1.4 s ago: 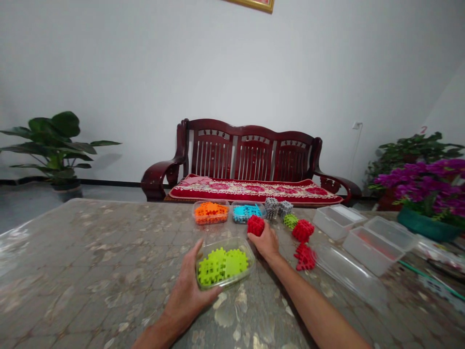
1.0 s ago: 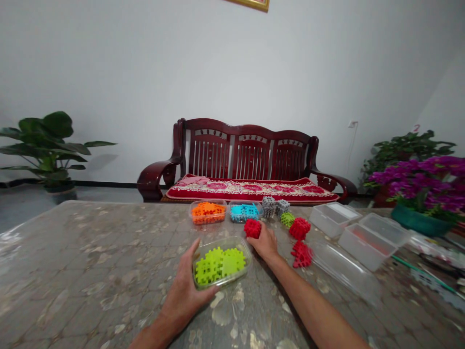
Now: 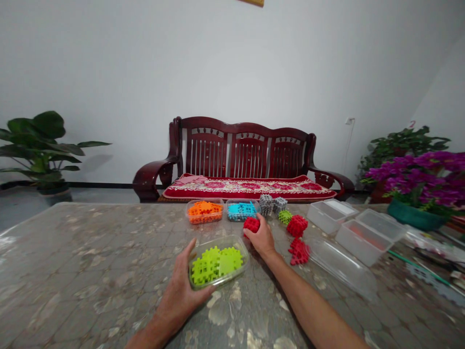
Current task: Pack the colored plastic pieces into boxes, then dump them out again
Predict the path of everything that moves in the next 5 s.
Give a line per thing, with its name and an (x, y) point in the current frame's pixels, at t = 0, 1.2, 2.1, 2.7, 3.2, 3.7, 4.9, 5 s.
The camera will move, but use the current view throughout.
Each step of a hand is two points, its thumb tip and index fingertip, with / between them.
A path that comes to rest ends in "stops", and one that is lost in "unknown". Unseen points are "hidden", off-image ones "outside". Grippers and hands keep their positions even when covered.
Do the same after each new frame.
clear oval box of green pieces: (218, 263) (218, 263) (218, 264) (219, 263) (222, 269) (224, 273) stops
green toothed plastic piece: (285, 215) (285, 215) hidden hidden (269, 250) stops
left hand: (207, 281)/(194, 242) (208, 281)/(194, 242) (207, 284)/(194, 243) (208, 283)/(195, 242) (212, 288)/(200, 243) (184, 266)/(176, 245) (186, 270)/(175, 245) (184, 273)/(175, 245)

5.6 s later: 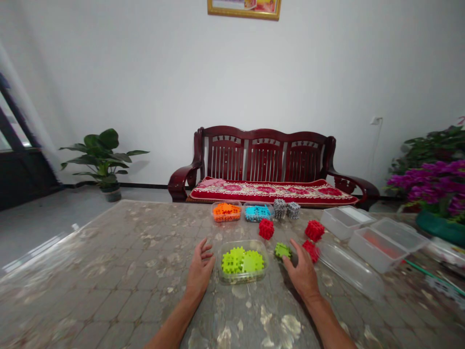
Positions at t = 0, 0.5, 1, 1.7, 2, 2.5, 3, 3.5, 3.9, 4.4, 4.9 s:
green toothed plastic piece: (283, 250) (283, 250) (283, 250) (283, 250) (283, 250) (282, 250) (277, 247) (255, 259) (253, 261) hidden hidden
left hand: (214, 256)/(207, 240) (214, 260)/(208, 241) (215, 255)/(203, 240) (206, 254)/(207, 254) (203, 265)/(206, 265) (217, 253)/(216, 242) (233, 276)/(226, 241) (233, 278)/(227, 243) (233, 277)/(228, 243) (234, 280)/(227, 242) (234, 281)/(227, 241)
right hand: (286, 255)/(290, 240) (286, 256)/(288, 242) (286, 257)/(287, 242) (286, 259)/(288, 242) (293, 265)/(289, 241) (282, 256)/(281, 238) (275, 255)/(271, 236) (262, 263)/(251, 250) (258, 259)/(249, 257) (287, 253)/(282, 239) (283, 251)/(278, 233)

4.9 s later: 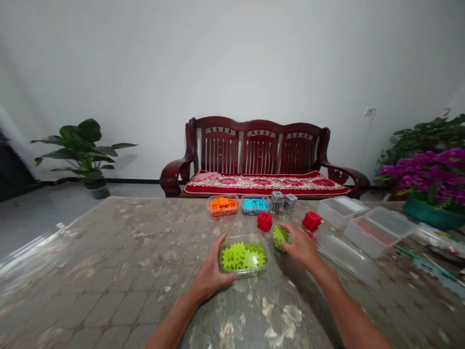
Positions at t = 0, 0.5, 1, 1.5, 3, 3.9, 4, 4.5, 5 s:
green toothed plastic piece: (280, 237) (246, 252) hidden hidden hidden hidden hidden hidden hidden
green toothed plastic piece: hidden (283, 243) (280, 238) (281, 239) (233, 255) hidden hidden hidden hidden
green toothed plastic piece: hidden hidden hidden hidden (282, 242) (254, 256) (254, 256) hidden hidden
left hand: (233, 275)/(225, 236) (236, 275)/(226, 236) (235, 275)/(226, 235) (234, 276)/(225, 236) (233, 276)/(227, 240) (233, 276)/(232, 251) (233, 276)/(232, 251) (233, 275)/(232, 247) (232, 275)/(230, 243)
right hand: (281, 243)/(276, 225) (249, 253)/(239, 246) (275, 241)/(268, 233) (283, 247)/(279, 230) (281, 247)/(279, 236) (254, 264)/(244, 255) (253, 263)/(244, 258) (285, 241)/(281, 232) (282, 248)/(278, 231)

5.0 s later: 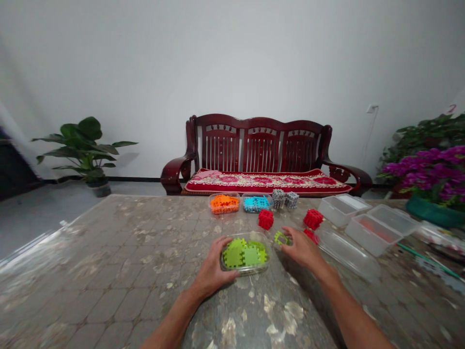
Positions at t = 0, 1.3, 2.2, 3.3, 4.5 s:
clear oval box of green pieces: (245, 254) (244, 252) (243, 253) (246, 250) (191, 206)
green toothed plastic frame: (283, 239) (255, 242) (253, 246) hidden hidden
left hand: (234, 272)/(232, 240) (235, 271)/(230, 237) (235, 270)/(229, 235) (234, 259)/(238, 257) (181, 213)/(183, 211)
right hand: (283, 245)/(280, 229) (263, 247)/(257, 248) (265, 247)/(255, 246) (271, 246)/(266, 239) (272, 249)/(266, 243)

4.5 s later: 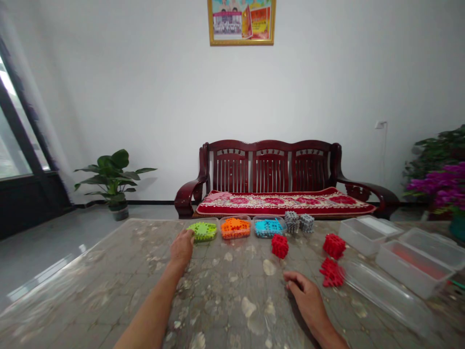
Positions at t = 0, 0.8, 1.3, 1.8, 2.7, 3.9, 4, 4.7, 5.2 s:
clear box with hinged lid: (418, 264) (418, 264) (418, 264) (373, 272) (257, 292) (249, 280) (249, 280) (251, 283) (258, 283)
red triangular plastic piece: hidden hidden hidden hidden hidden hidden hidden (305, 278) (292, 284)
left hand: (192, 238)/(195, 236) (252, 286)/(253, 273) (259, 290)/(263, 278) (262, 291)/(263, 281) (228, 269)/(233, 260) (231, 257)/(237, 260) (231, 256)/(236, 257) (238, 290)/(240, 263) (242, 292)/(243, 264)
right hand: (290, 283)/(283, 276) (294, 280)/(284, 271) (359, 253)/(351, 240) unknown

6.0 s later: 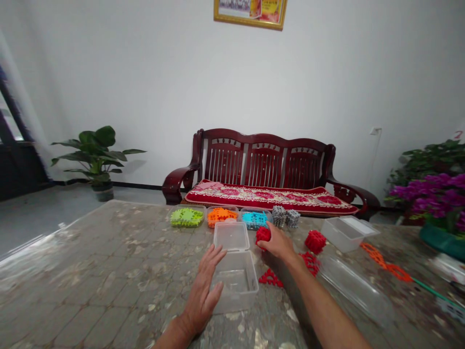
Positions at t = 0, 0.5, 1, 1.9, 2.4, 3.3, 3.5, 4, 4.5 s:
red plastic cube: (263, 237) (262, 236) (273, 256) (280, 263) (280, 263) (280, 263) (280, 263) (280, 263) hidden
red gear piece with cross spokes: hidden hidden hidden hidden (246, 264) (233, 287) stops
red toothed square frame: hidden hidden hidden hidden hidden (300, 260) (300, 260) (275, 264) (246, 270)
right hand: (260, 242)/(265, 222) (263, 245)/(262, 231) (278, 268)/(269, 248) (287, 266)/(282, 243) (252, 276)/(246, 245) (278, 290)/(266, 288) (282, 274)/(272, 272) (282, 263)/(279, 246) (252, 280)/(241, 259)

